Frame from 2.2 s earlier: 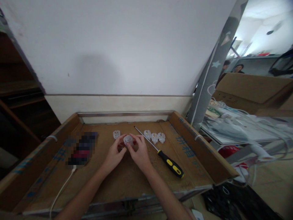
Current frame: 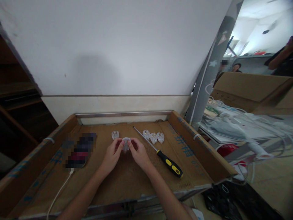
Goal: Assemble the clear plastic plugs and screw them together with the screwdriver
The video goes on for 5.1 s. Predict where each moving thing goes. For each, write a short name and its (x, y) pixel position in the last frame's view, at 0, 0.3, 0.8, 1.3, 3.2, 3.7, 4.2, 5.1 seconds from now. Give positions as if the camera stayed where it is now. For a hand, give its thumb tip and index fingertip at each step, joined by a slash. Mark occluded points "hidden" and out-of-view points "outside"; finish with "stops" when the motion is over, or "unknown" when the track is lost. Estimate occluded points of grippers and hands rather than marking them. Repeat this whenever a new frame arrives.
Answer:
clear plastic plug: (126, 144) (127, 143) (127, 143) (127, 142) (130, 142) (130, 141) (130, 141) (129, 157)
right hand: (128, 141)/(126, 141) (127, 142)/(126, 143) (127, 141)/(126, 142) (128, 141)/(126, 142) (130, 140)/(130, 140) (131, 140)/(130, 139) (132, 140)/(130, 140) (133, 151)/(132, 148)

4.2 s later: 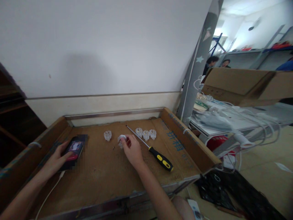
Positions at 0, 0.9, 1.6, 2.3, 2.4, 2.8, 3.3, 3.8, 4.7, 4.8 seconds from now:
clear plastic plug: (121, 141) (120, 155) (119, 159) (119, 164) (119, 165) (118, 159) stops
black and yellow screwdriver: (152, 150) (152, 150) (154, 148) (150, 149) (149, 148) (157, 146) (171, 150) (169, 151) (166, 148) (163, 143)
right hand: (123, 139)/(122, 139) (124, 149)/(123, 147) (163, 162)/(167, 152) (167, 146)/(164, 140) (165, 145)/(162, 139) (178, 147)/(178, 139) (218, 150)/(203, 141) (214, 153)/(202, 143) (212, 145)/(200, 135) (205, 134)/(195, 127)

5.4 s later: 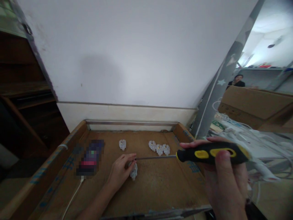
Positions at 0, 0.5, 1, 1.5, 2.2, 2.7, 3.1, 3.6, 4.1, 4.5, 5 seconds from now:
clear plastic plug: (134, 171) (134, 171) (134, 171) (134, 171) (133, 168) (135, 171) (136, 173) (136, 173) (136, 174) stops
black and yellow screwdriver: (185, 155) (180, 149) (215, 174) (213, 180) (182, 166) (174, 162) (179, 169) (180, 169) (181, 167) stops
left hand: (133, 160)/(136, 155) (133, 161)/(136, 155) (88, 156)/(85, 148) (91, 156)/(86, 148) (134, 174)/(132, 163) (135, 177)/(134, 165) (134, 178)/(135, 166) (134, 178)/(136, 165) stops
right hand: (221, 149)/(210, 139) (210, 138)/(201, 131) (291, 190)/(272, 168) (288, 198)/(268, 174) (213, 163)/(207, 149) (201, 153)/(196, 143) (208, 158)/(201, 144) (211, 157)/(205, 145) (209, 154)/(204, 142) stops

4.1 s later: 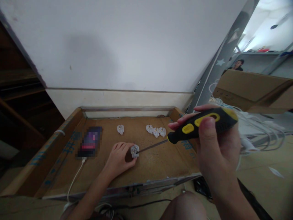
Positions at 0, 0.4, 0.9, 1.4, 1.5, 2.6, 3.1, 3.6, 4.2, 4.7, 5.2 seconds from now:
clear plastic plug: (135, 152) (134, 151) (135, 152) (136, 153) (136, 153) (149, 155) (149, 155) (145, 156) (144, 156) (151, 158) (151, 158)
black and yellow screwdriver: (176, 135) (176, 133) (177, 134) (174, 134) (174, 134) (164, 127) (167, 128) (159, 124) (159, 128) (161, 125) (150, 125)
left hand: (134, 157)/(135, 147) (133, 157)/(135, 147) (133, 157)/(135, 145) (136, 159)/(135, 148) (136, 159)/(135, 148) (89, 141)/(84, 136) unknown
right hand: (205, 118)/(200, 111) (207, 115)/(202, 109) (205, 117)/(202, 109) (197, 119)/(197, 111) (195, 118)/(195, 111) (161, 107)/(169, 105) (175, 102)/(169, 90) (163, 91)/(156, 88) (147, 99)/(156, 99) (159, 85)/(162, 96) (135, 86)/(142, 95)

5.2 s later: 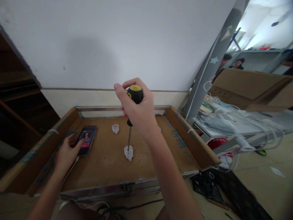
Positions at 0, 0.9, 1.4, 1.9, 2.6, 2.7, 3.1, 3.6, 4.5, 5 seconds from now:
black and yellow screwdriver: (130, 122) (130, 118) (131, 122) (133, 121) (135, 119) (132, 120) (133, 121) (138, 121) (131, 124) (136, 123)
right hand: (114, 83)/(123, 93) (125, 75)/(122, 80) (131, 79)/(119, 89) (124, 85)/(120, 85) (123, 92)/(128, 92) (123, 96)/(120, 95) (123, 106)/(123, 99) (126, 95)/(134, 93) (126, 110)/(113, 96) (123, 101)/(127, 96)

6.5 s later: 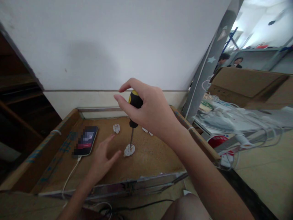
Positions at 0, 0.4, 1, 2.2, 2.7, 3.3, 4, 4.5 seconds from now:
clear plastic plug: (130, 150) (130, 149) (131, 142) (128, 132) stops
black and yellow screwdriver: (134, 122) (136, 119) (169, 132) (171, 132) (176, 131) (180, 139) (159, 144) (151, 112)
clear plastic plug: (146, 128) (146, 128) (146, 128) (146, 128) (147, 128) (133, 158) (131, 156) (134, 149)
left hand: (117, 149)/(113, 135) (131, 152)/(132, 144) (133, 142)/(132, 137) unknown
right hand: (117, 97)/(119, 94) (122, 89)/(132, 97) (180, 92)/(182, 109) (178, 102)/(178, 111) (186, 101)/(187, 110) (197, 109)/(197, 121) (178, 114)/(179, 126) (154, 95)/(157, 84)

